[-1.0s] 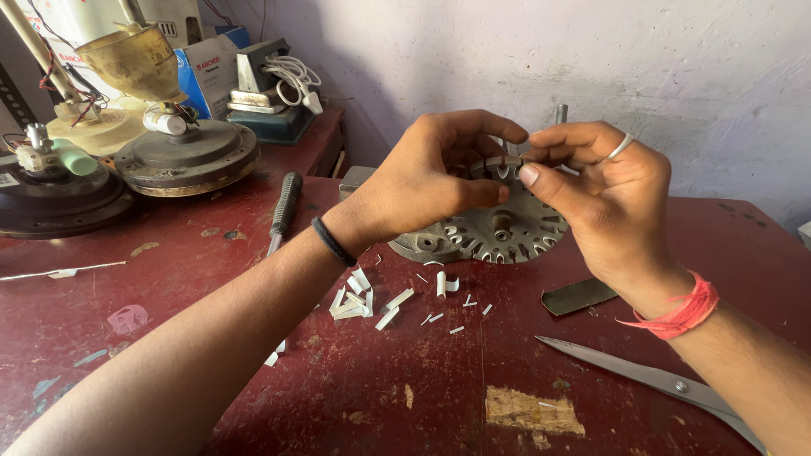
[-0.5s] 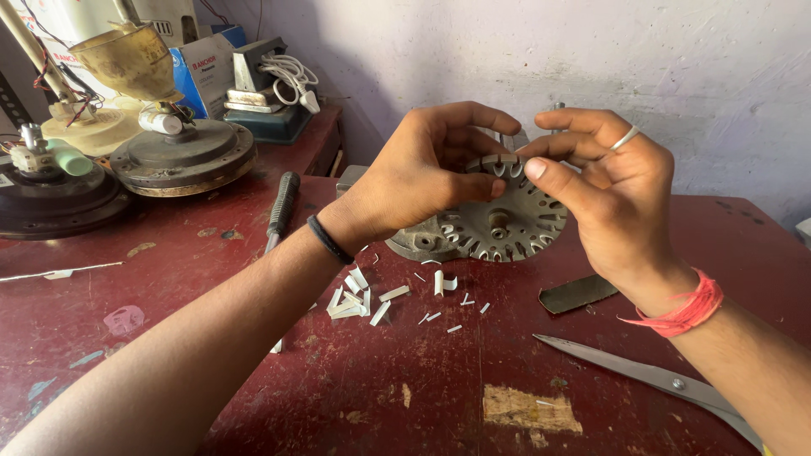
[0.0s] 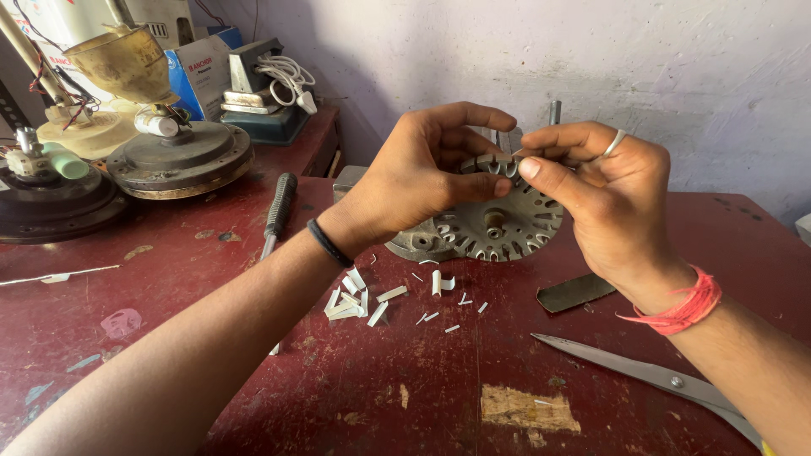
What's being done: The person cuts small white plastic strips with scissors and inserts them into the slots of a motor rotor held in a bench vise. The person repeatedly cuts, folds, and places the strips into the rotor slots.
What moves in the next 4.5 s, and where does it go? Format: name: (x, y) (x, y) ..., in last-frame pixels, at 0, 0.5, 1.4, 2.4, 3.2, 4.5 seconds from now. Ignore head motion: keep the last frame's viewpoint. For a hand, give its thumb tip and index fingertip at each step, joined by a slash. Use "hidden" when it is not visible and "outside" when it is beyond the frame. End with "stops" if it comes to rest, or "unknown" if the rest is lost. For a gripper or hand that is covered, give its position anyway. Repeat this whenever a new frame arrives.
large scissors with yellow handles: (675, 381) (675, 381) hidden hidden hidden (574, 367)
curled white plastic strip: (449, 282) (449, 282) (449, 282) (460, 262) hidden (530, 360)
left hand: (503, 190)/(513, 127) (491, 187)/(505, 126) (398, 96)/(412, 72) (463, 449)/(459, 412) (528, 334)/(518, 313) (510, 370)/(517, 360)
right hand: (528, 166)/(527, 146) (516, 180)/(517, 160) (501, 322)/(502, 330) (463, 274)/(460, 255) (567, 332)/(553, 310) (600, 387)/(590, 365)

